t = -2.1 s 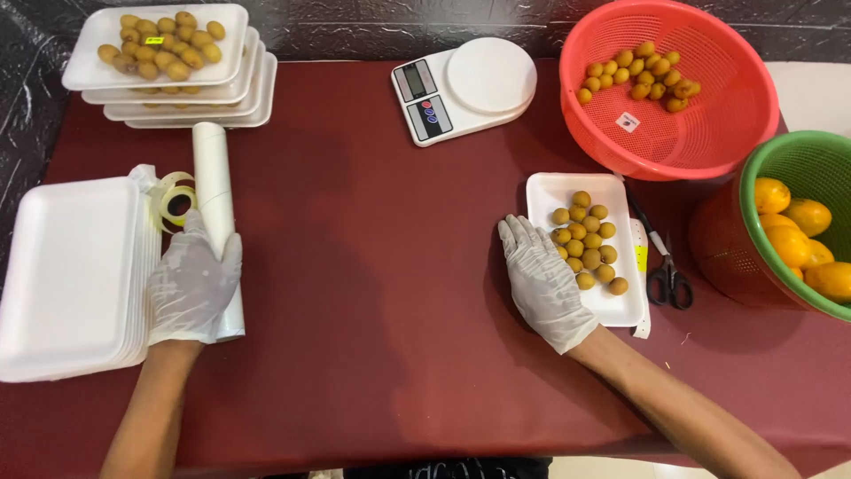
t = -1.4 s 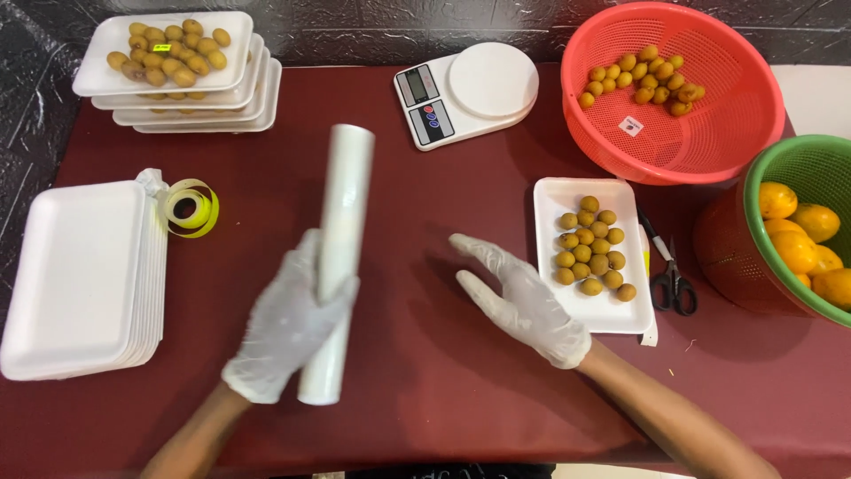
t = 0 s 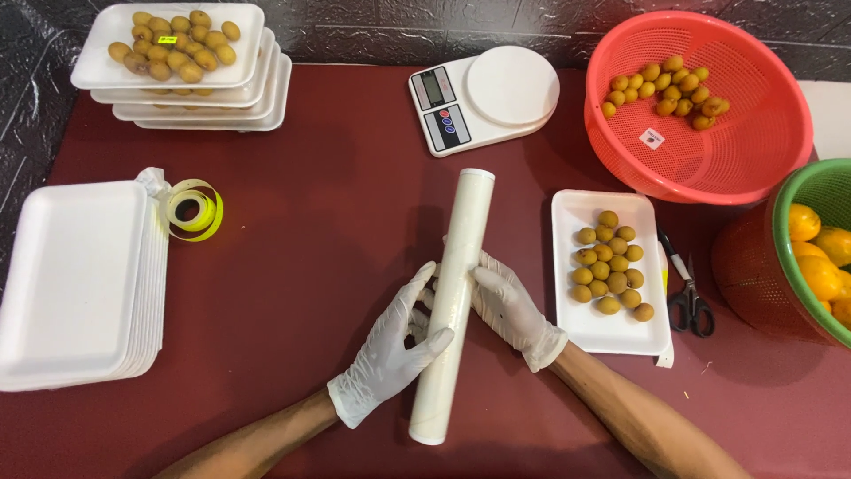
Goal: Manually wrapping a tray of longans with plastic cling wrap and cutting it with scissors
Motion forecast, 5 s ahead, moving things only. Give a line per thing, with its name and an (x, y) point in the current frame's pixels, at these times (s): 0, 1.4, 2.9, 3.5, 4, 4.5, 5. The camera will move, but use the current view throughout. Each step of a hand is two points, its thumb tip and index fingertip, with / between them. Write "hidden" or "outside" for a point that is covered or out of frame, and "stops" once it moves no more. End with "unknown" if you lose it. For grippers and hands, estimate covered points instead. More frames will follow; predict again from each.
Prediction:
roll of plastic cling wrap: (452, 305) (442, 309) (407, 304) (404, 306) (402, 309) (399, 304) (390, 298)
left hand: (449, 334)/(432, 266) (442, 342)/(426, 257) (389, 344)/(417, 273) (383, 347)/(412, 273) (382, 349)/(410, 275) (376, 342)/(410, 269) (377, 345)/(403, 274)
right hand: (468, 267)/(444, 242) (459, 287)/(457, 229) (516, 247)/(472, 230) (523, 247)/(471, 225) (527, 247)/(475, 228) (532, 242)/(476, 221) (496, 244)/(489, 247)

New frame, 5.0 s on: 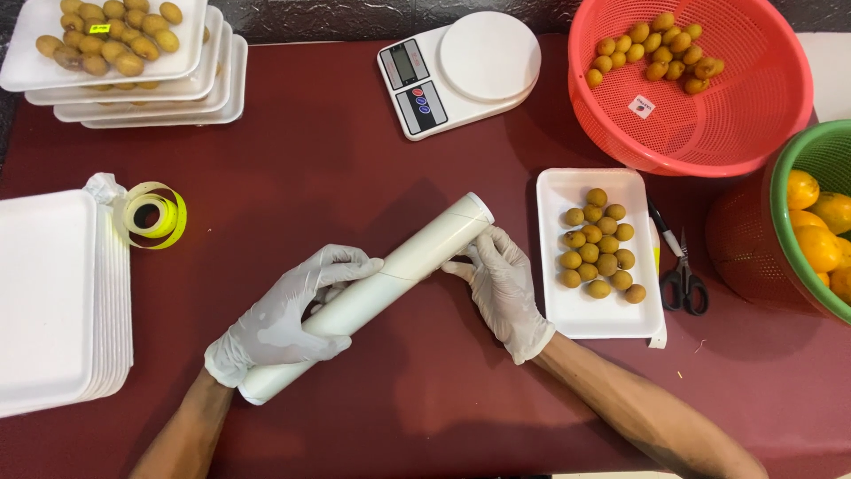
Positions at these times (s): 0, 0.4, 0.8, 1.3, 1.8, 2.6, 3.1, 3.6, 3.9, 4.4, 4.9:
roll of plastic cling wrap: (367, 298) (367, 298) (362, 294) (382, 287) (406, 284) (391, 253) (393, 250) (365, 231) (368, 228) (349, 222) (360, 255)
left hand: (354, 351)/(378, 273) (352, 349)/(378, 273) (330, 343)/(369, 258) (362, 346)/(380, 251) (395, 342)/(393, 251) (395, 313)/(364, 222) (403, 311)/(360, 222) (367, 279)/(335, 212) (377, 280)/(337, 209) (347, 268)/(319, 209) (362, 302)/(371, 242)
right hand: (477, 232)/(470, 236) (477, 233)/(474, 242) (484, 231)/(481, 235) (465, 252)/(438, 243) (434, 283)/(433, 259) (420, 302)/(410, 283) (411, 299)/(414, 298) (411, 313)/(403, 294) (399, 336)/(407, 316) (406, 312)/(413, 309) (425, 286)/(407, 270)

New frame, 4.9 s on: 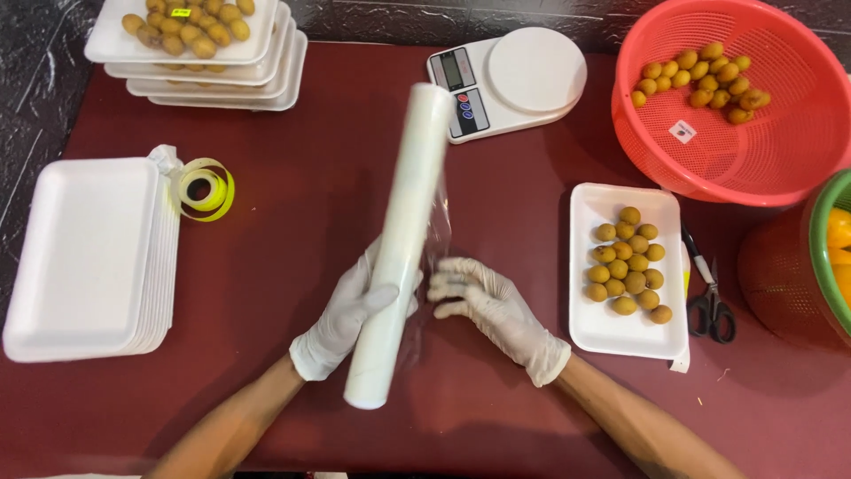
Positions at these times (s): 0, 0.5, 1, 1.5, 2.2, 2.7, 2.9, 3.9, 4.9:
roll of plastic cling wrap: (399, 245) (419, 299) (409, 290) (402, 276) (421, 260) (399, 240) (399, 247) (401, 274) (402, 278)
left hand: (397, 289)/(409, 234) (414, 336)/(436, 268) (402, 322)/(426, 257) (371, 311)/(416, 288) (423, 309)/(422, 252) (398, 265)/(405, 238) (401, 279)/(408, 252) (403, 307)/(417, 245) (379, 325)/(412, 260)
right hand: (455, 282)/(438, 266) (529, 227)/(508, 219) (527, 227)/(523, 227) (525, 227)/(520, 231) (449, 294)/(450, 291) (471, 264)/(474, 261) (474, 260)/(465, 255) (510, 238)/(505, 238) (536, 221)/(499, 213)

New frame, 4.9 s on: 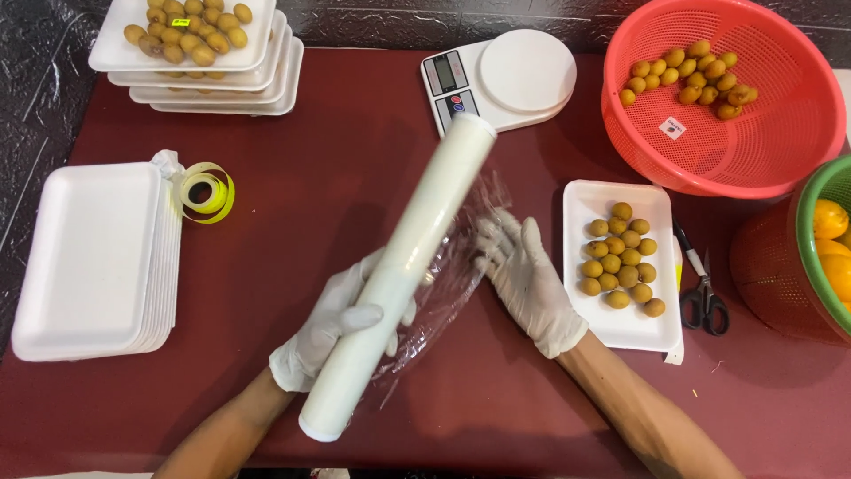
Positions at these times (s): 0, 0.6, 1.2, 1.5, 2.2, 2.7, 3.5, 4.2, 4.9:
roll of plastic cling wrap: (398, 275) (385, 254) (360, 256) (372, 283) (398, 307) (380, 278) (384, 285) (372, 253) (333, 265)
left hand: (376, 321)/(408, 258) (388, 306)/(394, 235) (354, 262)/(376, 250) (371, 305)/(391, 283) (393, 327)/(421, 305) (368, 302)/(397, 266) (373, 311)/(408, 283) (386, 276)/(383, 241) (310, 278)/(362, 257)
right hand: (529, 219)/(494, 212) (435, 307)/(437, 302) (456, 282)/(452, 278) (484, 250)/(447, 247) (513, 233)/(500, 242) (527, 219)/(517, 224) (428, 322)/(392, 308) (458, 272)/(447, 275) (467, 256)/(434, 261)

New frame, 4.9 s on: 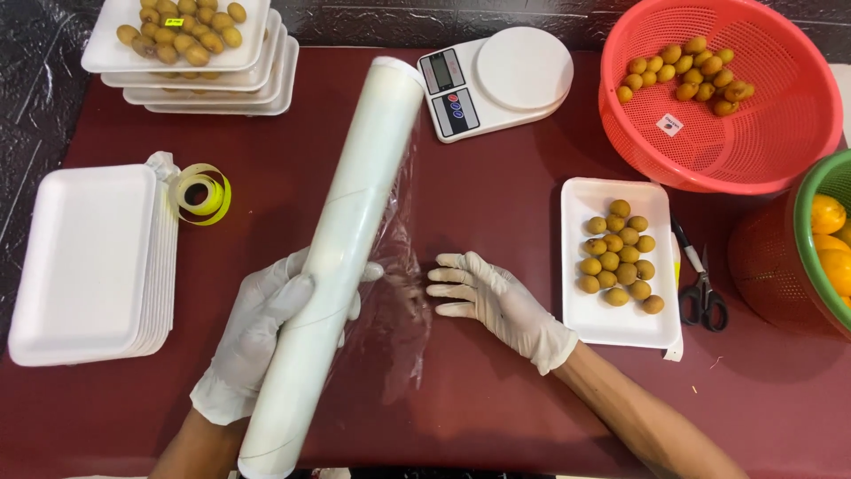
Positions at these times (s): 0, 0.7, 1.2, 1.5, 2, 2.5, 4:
roll of plastic cling wrap: (332, 266) (359, 296) (333, 289) (329, 274) (333, 265) (402, 245) (381, 219)
left hand: (309, 280)/(361, 258) (332, 330)/(399, 304) (317, 294)/(358, 291) (304, 281)/(337, 294) (307, 261)/(335, 291) (384, 242)/(426, 244) (399, 217)/(395, 209)
right hand: (467, 255)/(434, 260) (460, 211)/(403, 221) (497, 182)/(488, 205) (505, 174)/(495, 188) (478, 188)/(439, 203) (425, 215)/(387, 226) (523, 206)/(513, 209)

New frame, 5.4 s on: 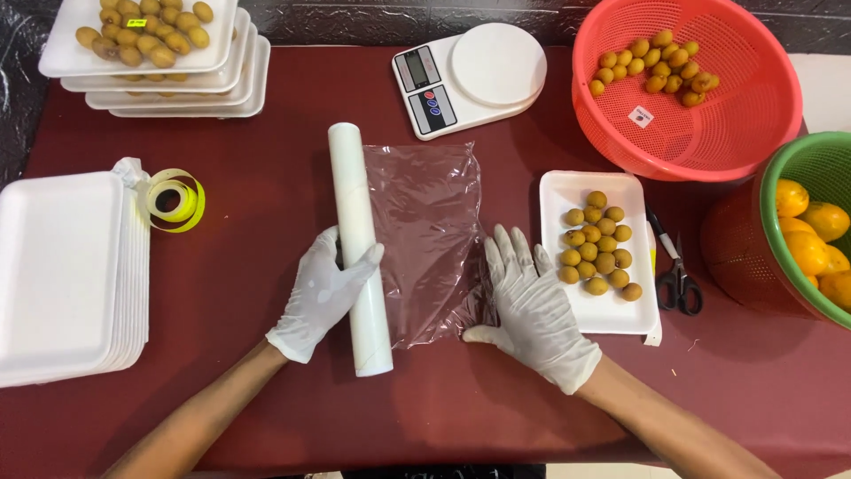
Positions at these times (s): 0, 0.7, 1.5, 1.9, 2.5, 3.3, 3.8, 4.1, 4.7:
roll of plastic cling wrap: (360, 249) (358, 253) (354, 253) (345, 255) (311, 258) (282, 257) (315, 264) stops
left hand: (382, 245)/(354, 234) (378, 250)/(345, 234) (367, 262)/(329, 207) (349, 262)/(366, 232) (305, 281)/(316, 244) (298, 263)/(292, 215) (332, 272)/(325, 224) stops
right hand: (468, 337)/(488, 239) (479, 327)/(458, 198) (470, 307)/(460, 169) (483, 318)/(450, 186) (484, 317)/(451, 184) (484, 317)/(448, 186) (503, 310)/(482, 181) (480, 272)/(485, 162) (471, 339)/(461, 207)

